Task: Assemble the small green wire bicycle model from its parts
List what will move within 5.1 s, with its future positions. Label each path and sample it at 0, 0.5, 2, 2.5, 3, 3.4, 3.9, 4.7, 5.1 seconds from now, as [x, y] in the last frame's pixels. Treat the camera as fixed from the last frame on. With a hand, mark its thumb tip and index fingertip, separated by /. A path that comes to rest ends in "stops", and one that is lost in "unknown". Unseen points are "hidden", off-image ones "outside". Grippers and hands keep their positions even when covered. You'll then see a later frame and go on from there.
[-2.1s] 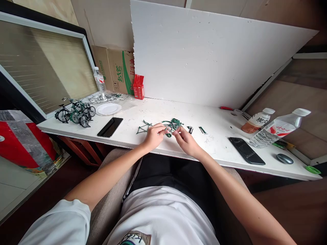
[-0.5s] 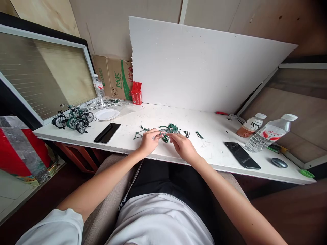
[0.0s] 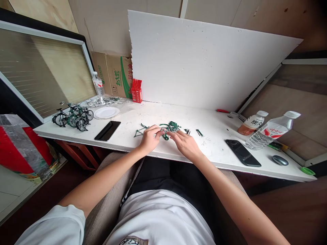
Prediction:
left hand: [164, 130]/[165, 133] [165, 133]/[164, 137] [166, 136]/[163, 139] stops
right hand: [175, 138]/[166, 132] [174, 139]/[170, 137] [173, 137]/[173, 137] [174, 137]/[174, 137] [174, 137]/[173, 137] [174, 137]/[173, 137] stops

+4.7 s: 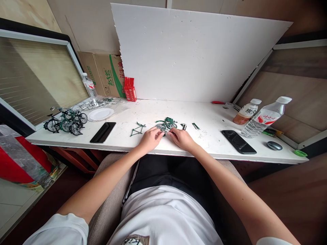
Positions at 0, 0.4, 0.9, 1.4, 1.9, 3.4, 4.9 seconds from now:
left hand: [163, 133]/[160, 138] [163, 134]/[161, 137] [163, 134]/[161, 138] [162, 134]/[162, 137] [162, 135]/[163, 137] [167, 139]/[165, 138] [165, 137]/[164, 138]

